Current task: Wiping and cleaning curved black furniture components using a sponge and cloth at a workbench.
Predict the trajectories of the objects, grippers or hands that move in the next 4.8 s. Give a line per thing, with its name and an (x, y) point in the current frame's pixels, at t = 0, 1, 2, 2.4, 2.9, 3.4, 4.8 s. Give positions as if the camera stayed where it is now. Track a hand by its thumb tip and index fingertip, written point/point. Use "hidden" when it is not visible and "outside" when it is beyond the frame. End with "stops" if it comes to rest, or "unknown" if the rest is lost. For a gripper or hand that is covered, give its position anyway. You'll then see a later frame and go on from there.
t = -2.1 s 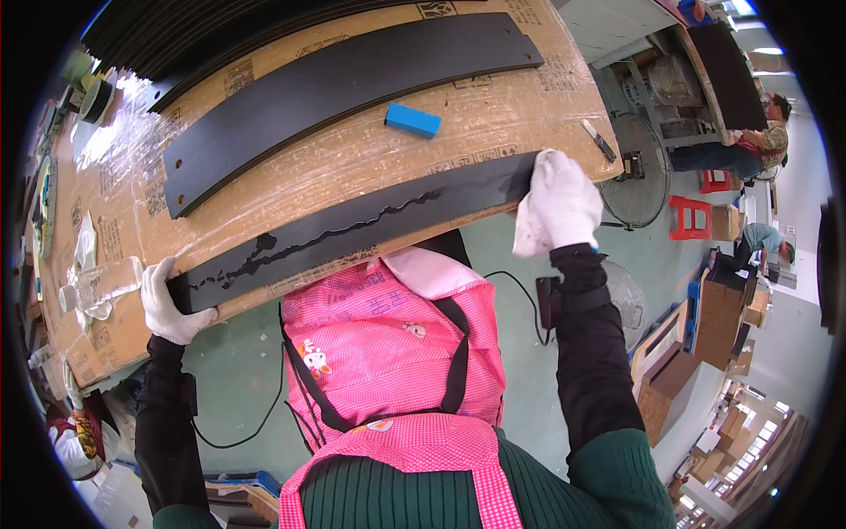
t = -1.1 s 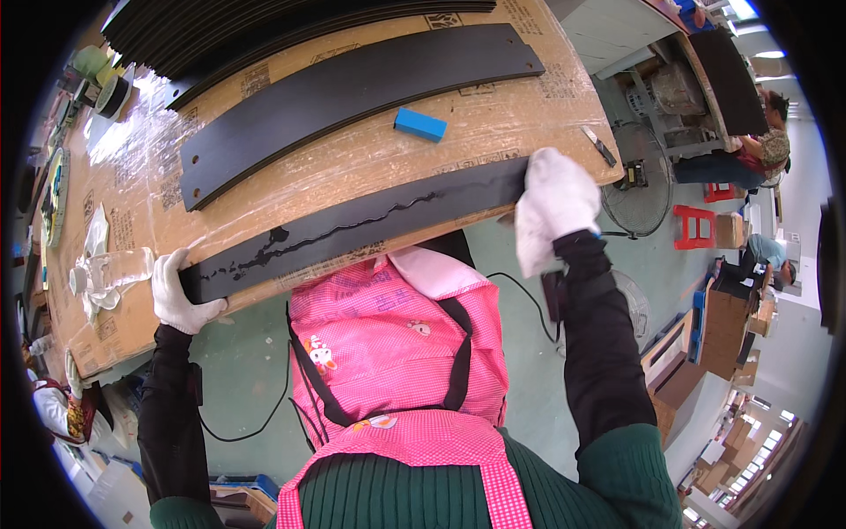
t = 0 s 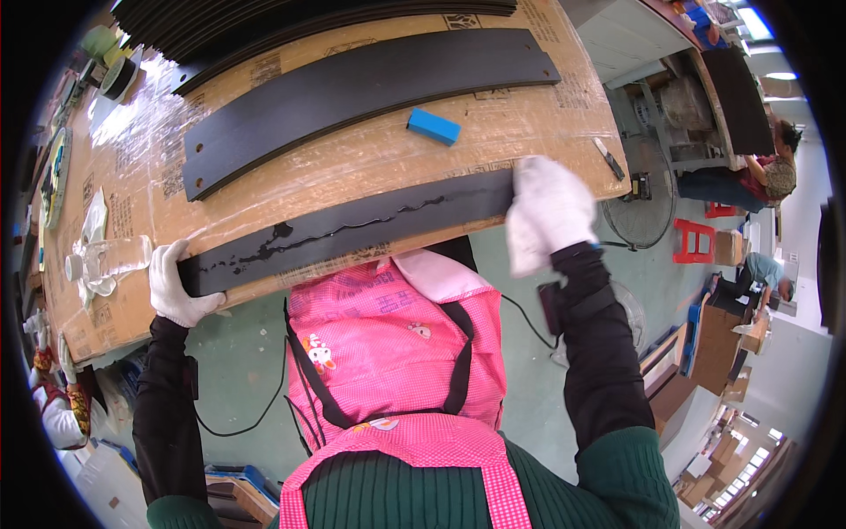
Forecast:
white cleaning cloth: (525, 238) (502, 243) (538, 159) (555, 173) (545, 195) (411, 200) (232, 244)
narrow black furniture panel: (370, 222) (365, 227) (364, 231) (365, 230) (363, 233) (354, 235) (354, 226)
left hand: (210, 290)/(184, 242) (212, 289)/(185, 241) (212, 295)/(185, 243) (212, 293)/(186, 242) (214, 293)/(188, 239) (220, 295)/(189, 242) (228, 277)/(188, 227)
right hand: (525, 175)/(531, 180) (509, 198)/(519, 194) (538, 188)/(554, 174) (546, 177)/(559, 167) (537, 174)/(542, 169) (391, 229)/(394, 219) (234, 290)/(241, 284)

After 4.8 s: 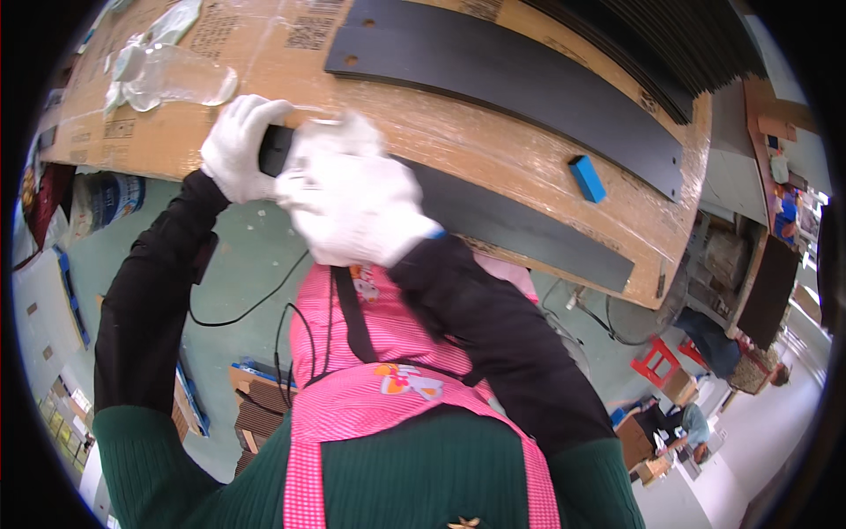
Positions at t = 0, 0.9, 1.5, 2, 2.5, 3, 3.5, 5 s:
white cleaning cloth: (328, 148) (295, 119) (293, 143) (332, 139) (298, 116) (290, 106) (288, 133) (419, 170)
narrow black furniture panel: (463, 208) (416, 189) (431, 187) (486, 216) (460, 200) (467, 199) (416, 181) (361, 174)
left hand: (297, 176)/(287, 102) (275, 175)/(272, 122) (280, 191)/(269, 128) (282, 190)/(268, 130) (280, 179)/(272, 120) stops
right hand: (307, 200)/(311, 193) (265, 165)/(273, 156) (286, 184)/(289, 171) (326, 173)/(326, 162) (282, 157)/(287, 146) (270, 153)/(278, 145) (285, 163)/(287, 124) (412, 201)/(412, 188)

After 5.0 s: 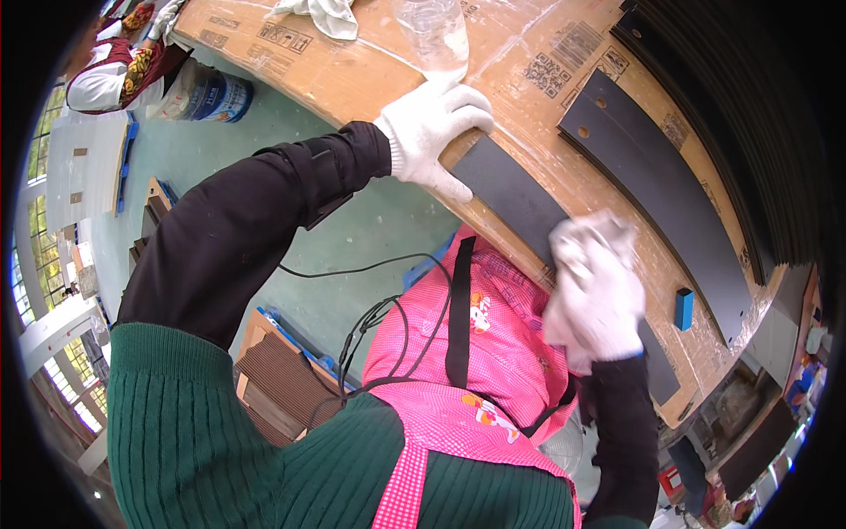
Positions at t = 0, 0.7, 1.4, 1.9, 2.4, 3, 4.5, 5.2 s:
white cleaning cloth: (586, 246) (585, 251) (517, 146) (553, 161) (582, 187) (615, 246) (612, 286) (617, 397)
narrow black furniture panel: (545, 225) (539, 226) (588, 263) (608, 278) (618, 296) (564, 249) (563, 259) (571, 269)
left hand: (462, 185)/(490, 124) (449, 190)/(488, 137) (457, 180)/(496, 127) (453, 180)/(496, 127) (448, 176)/(494, 127) (448, 175)/(490, 125) (429, 162)/(479, 116) (425, 162)/(477, 116)
right hand: (568, 269)/(570, 257) (551, 272)/(556, 256) (485, 190)/(489, 178) (524, 196)/(533, 182) (554, 216)/(565, 202) (591, 267)/(601, 255) (585, 308)/(598, 303) (637, 367)/(643, 366)

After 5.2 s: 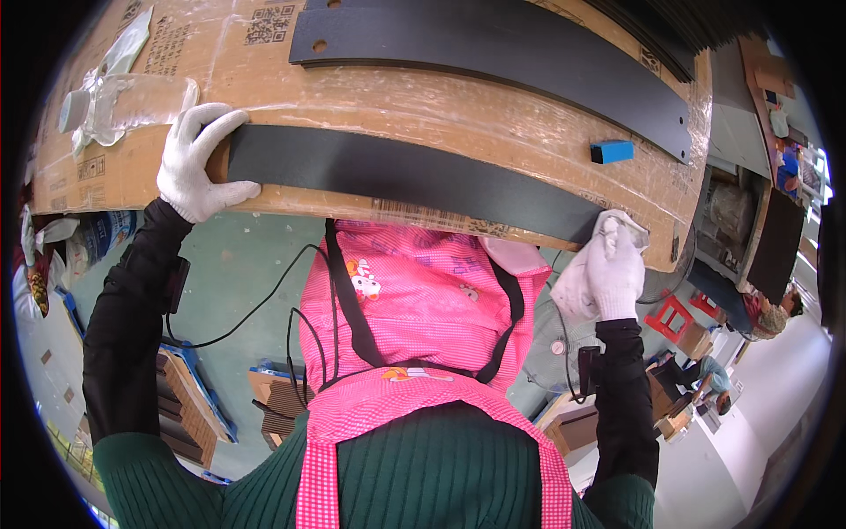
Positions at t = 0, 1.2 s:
white cleaning cloth: (584, 275) (600, 262)
narrow black furniture panel: (439, 177) (482, 175)
left hand: (234, 183)/(240, 114) (226, 166)/(225, 103)
right hand: (589, 233)/(597, 227) (635, 208)/(629, 212)

